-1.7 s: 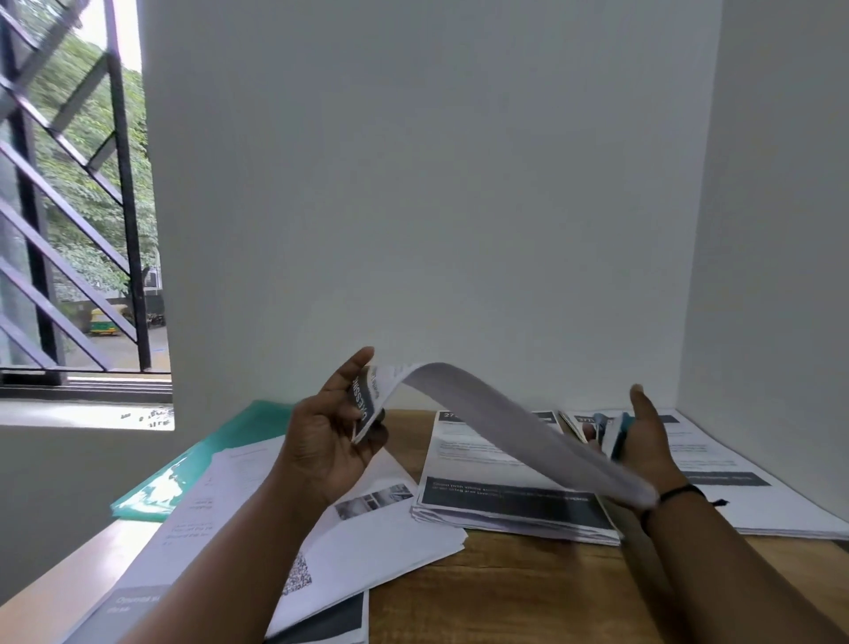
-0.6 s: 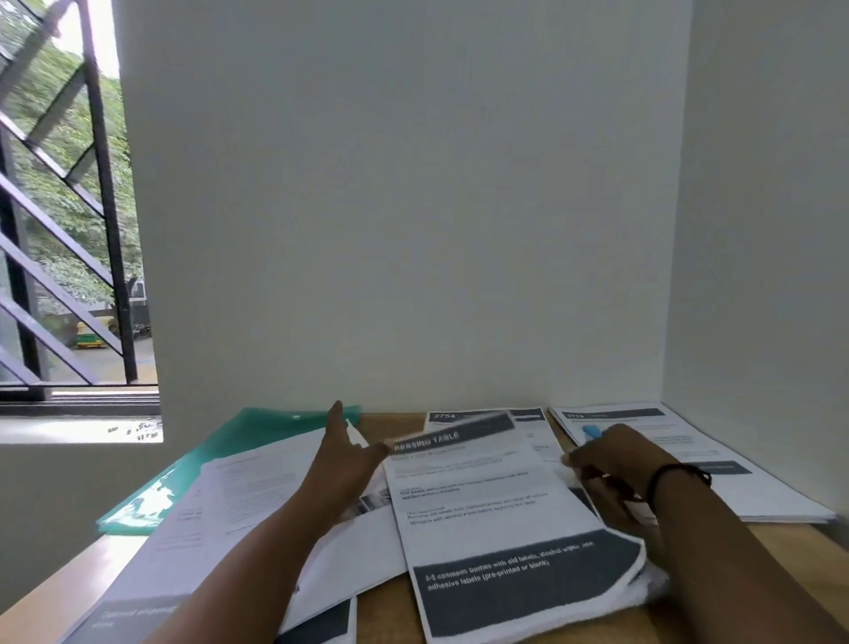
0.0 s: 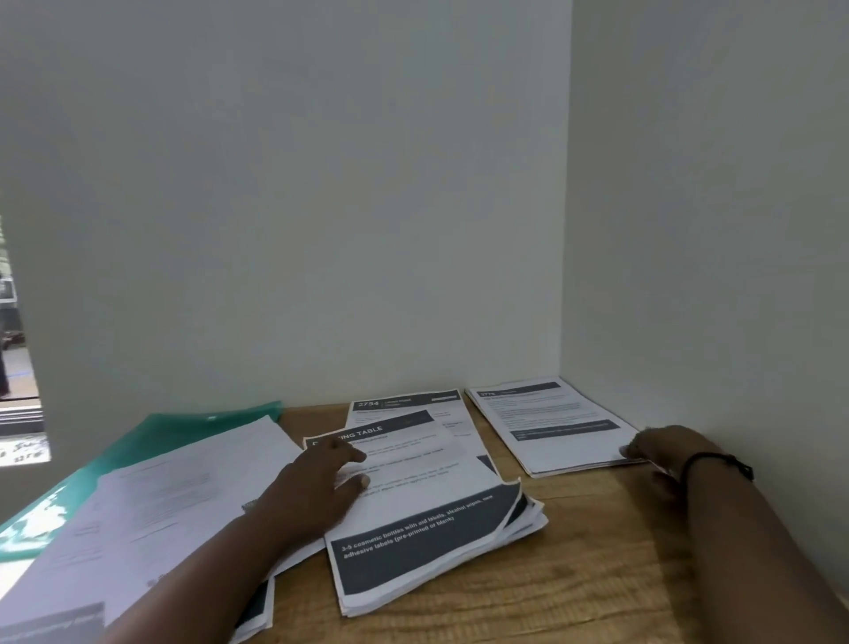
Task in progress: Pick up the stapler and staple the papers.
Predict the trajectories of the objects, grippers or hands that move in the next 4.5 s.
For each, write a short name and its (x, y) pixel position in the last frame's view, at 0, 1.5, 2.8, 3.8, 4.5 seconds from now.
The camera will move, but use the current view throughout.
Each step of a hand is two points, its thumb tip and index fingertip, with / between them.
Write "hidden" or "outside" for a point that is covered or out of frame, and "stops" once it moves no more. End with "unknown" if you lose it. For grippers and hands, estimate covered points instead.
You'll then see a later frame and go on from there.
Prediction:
blue and silver stapler: hidden (517, 275) (504, 394) (375, 488) (362, 482)
paper set headed Dressing Table: (414, 505) (379, 513) stops
paper set headed 3779: (554, 425) (365, 374) (390, 393) (305, 355) (318, 343)
left hand: (368, 470)/(369, 449) (278, 403)/(254, 386) (338, 435)/(339, 417) (308, 401)/(299, 393) (318, 392)/(307, 382)
right hand: (620, 427)/(637, 428) (488, 293)/(487, 291) (483, 402)/(489, 403) (359, 458)/(344, 479) (350, 454)/(334, 461)

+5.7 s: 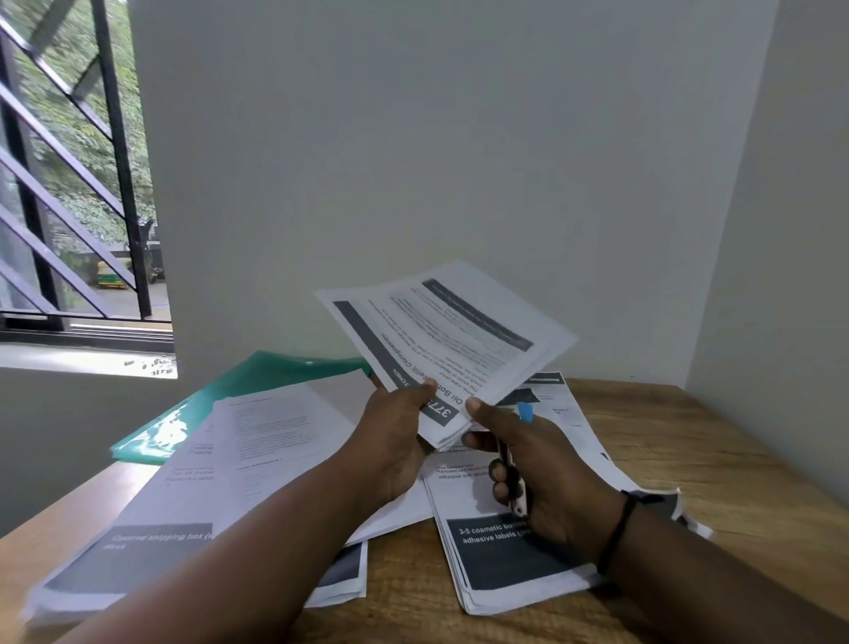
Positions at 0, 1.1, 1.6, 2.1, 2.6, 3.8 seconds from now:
blue and silver stapler: (516, 462) (522, 474) (523, 476) (513, 474) (530, 467) (513, 436)
paper set headed 3779: (444, 345) (463, 393) (459, 396) (459, 392) (461, 389) (451, 380)
left hand: (438, 390)/(438, 377) (453, 431)/(464, 421) (453, 432)/(464, 420) (458, 385)/(415, 398) (470, 431)/(474, 420) (470, 408)/(460, 356)
right hand: (465, 410)/(466, 421) (470, 404)/(463, 442) (461, 428)/(461, 434) (464, 420)/(457, 436) (479, 420)/(477, 424) (499, 398)/(476, 405)

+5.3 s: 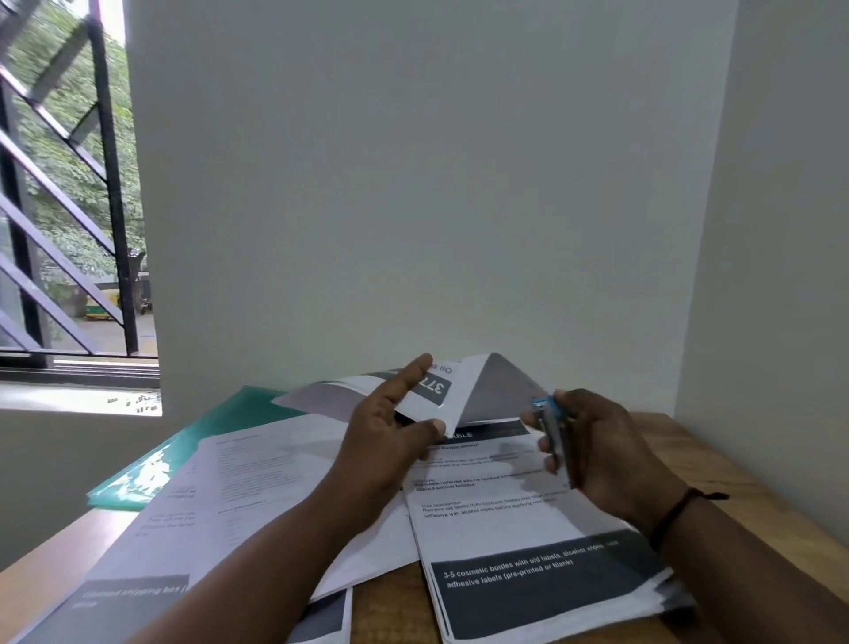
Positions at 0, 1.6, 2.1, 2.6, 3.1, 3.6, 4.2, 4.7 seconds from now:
blue and silver stapler: (554, 438) (658, 399) hidden hidden hidden (723, 507) outside outside
paper set headed 3779: (424, 392) (492, 436) (698, 486) (712, 480) (683, 474) (674, 466) (777, 507) (777, 507)
left hand: (444, 432)/(438, 360) (416, 453)/(417, 397) (664, 478)/(620, 471) (750, 547)/(679, 477) (684, 536)/(642, 491) (583, 465)/(583, 459) (722, 529)/(672, 503) (468, 498)/(421, 457)
right hand: (545, 391)/(530, 405) (562, 409)/(575, 395) (768, 465)/(767, 459) (756, 485)/(774, 470) (743, 500)/(762, 485) (670, 507)/(699, 484) outside (639, 503)/(696, 543)

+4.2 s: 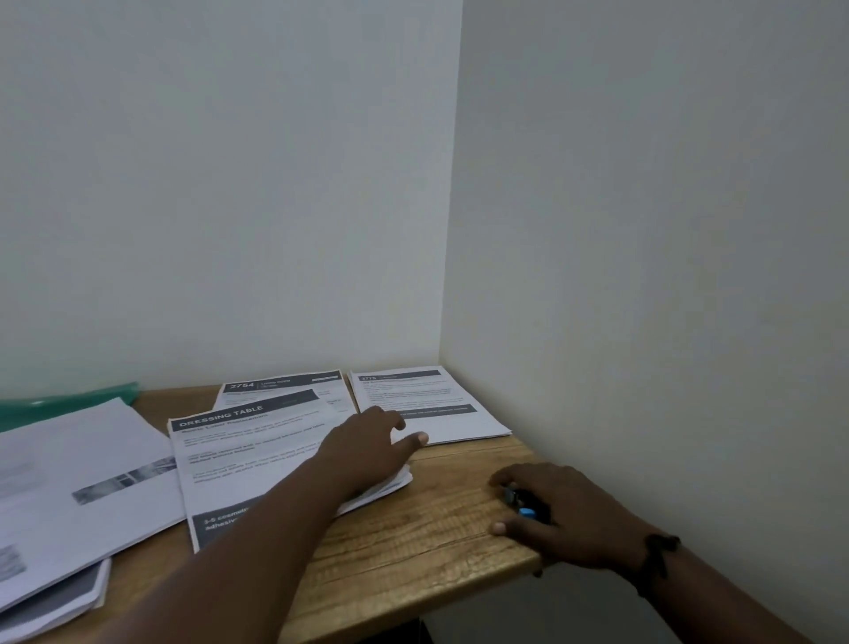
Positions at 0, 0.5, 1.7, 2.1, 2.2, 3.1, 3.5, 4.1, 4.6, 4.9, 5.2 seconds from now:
paper set headed Dressing Table: (272, 458) (295, 471) (432, 405) (410, 409) (410, 409) (410, 409) (410, 409) hidden hidden hidden hidden
paper set headed 3754: (292, 388) (292, 388) (292, 388) (292, 388) (292, 388) (266, 336) (389, 347) (405, 403) stops
white paper set with QR code: (73, 491) (73, 491) (73, 491) (73, 491) (73, 491) (73, 491) (73, 491) (73, 491) (59, 501) (45, 504) (100, 470)
left hand: (426, 432)/(406, 426) (243, 458)/(197, 434) (385, 428)/(366, 411) (363, 398)/(327, 385) (324, 401)/(284, 384) (244, 360)/(234, 340) (366, 393)/(360, 377) (315, 428)/(295, 415) outside outside (16, 439)/(12, 418)
right hand: (493, 530)/(485, 486) (373, 427)/(405, 444) (480, 422)/(489, 419) (439, 406)/(451, 389) (393, 412)/(401, 392) (328, 395)/(300, 363) (452, 401)/(431, 389) (368, 453)/(385, 420) (147, 501)/(198, 463) (164, 495)/(178, 484) (210, 452)/(207, 454)

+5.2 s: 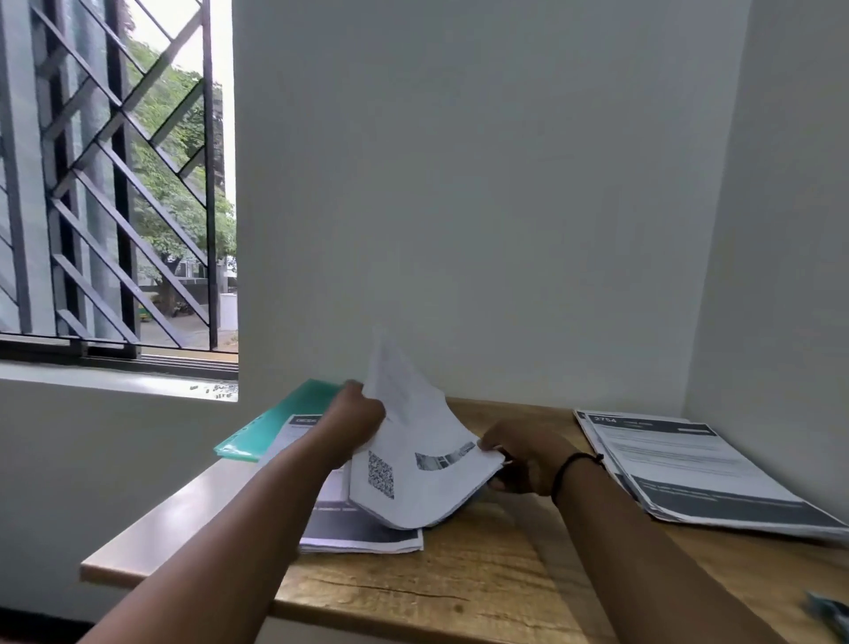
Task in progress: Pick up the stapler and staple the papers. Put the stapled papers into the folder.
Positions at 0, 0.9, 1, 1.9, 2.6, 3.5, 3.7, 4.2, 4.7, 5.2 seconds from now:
white paper set with QR code: (414, 445) (710, 482) (713, 482) (713, 482) (713, 482) (713, 482) hidden hidden hidden hidden
paper set headed Desk / Study: (332, 498) (332, 498) (332, 498) (339, 489) (580, 346) (708, 492) stops
green plastic folder: (279, 422) (279, 422) (279, 422) (279, 422) (279, 422) (279, 422) (331, 422) (410, 477) (458, 471) (474, 489)
left hand: (377, 411)/(374, 397) (639, 482)/(615, 461) (619, 460)/(595, 442) (300, 470)/(269, 464) (498, 325)/(492, 315) (446, 441)/(403, 425) (414, 452)/(374, 440) (381, 444)/(346, 429) (433, 478)/(430, 448) (457, 473)/(431, 449)
right hand: (483, 452)/(483, 453) (786, 500)/(800, 491) (752, 474)/(766, 457) (394, 475)/(406, 475) (597, 385)/(594, 406) (609, 452)/(625, 445) (514, 464)/(529, 453) (485, 450)/(479, 437) (460, 516)/(463, 487) (489, 614)/(472, 544)

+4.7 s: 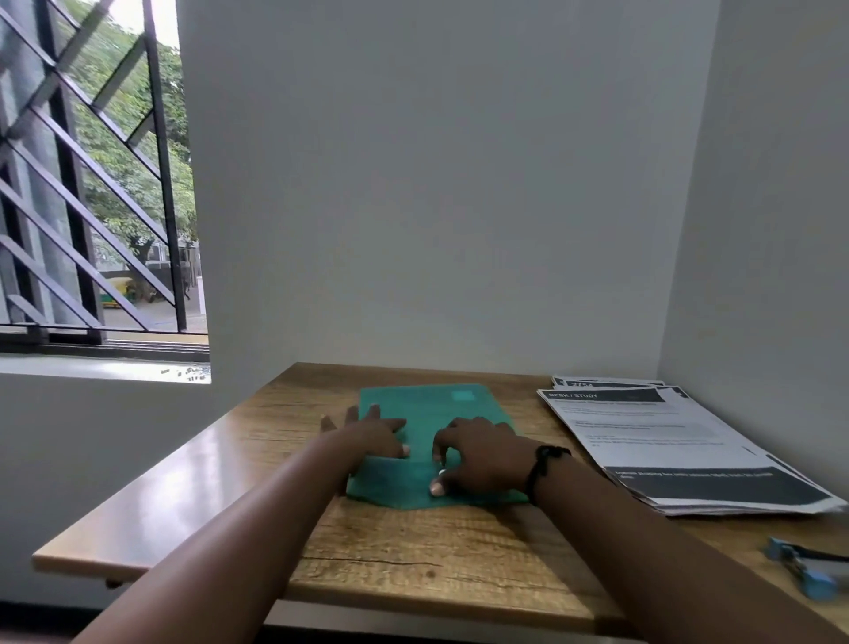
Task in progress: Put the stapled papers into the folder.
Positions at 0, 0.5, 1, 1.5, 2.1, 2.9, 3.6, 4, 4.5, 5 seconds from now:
paper set headed Desk / Study: (670, 447) (670, 447) (670, 447) (670, 447) (649, 446) (638, 461) (648, 452) (667, 458) (631, 338) (524, 337)
green plastic folder: (431, 442) (449, 462) (483, 462) (464, 463) (454, 468) (456, 415) (457, 406) (457, 404) (461, 413) (461, 413)
left hand: (407, 450)/(405, 421) (430, 444)/(405, 422) (518, 491)/(521, 479) (536, 520)/(520, 470) (521, 478)/(501, 451) (515, 461)/(475, 419) (511, 456)/(475, 417) (516, 454)/(477, 419) (482, 376)/(493, 406) (440, 381)/(431, 377)
right hand: (432, 485)/(436, 458) (453, 580)/(440, 513) (480, 591)/(458, 551) (619, 478)/(631, 479) (645, 435)/(669, 457) (587, 434)/(556, 384) (579, 433)/(557, 375) (588, 383)/(586, 362) (630, 211)/(622, 210) (617, 263)/(618, 265)

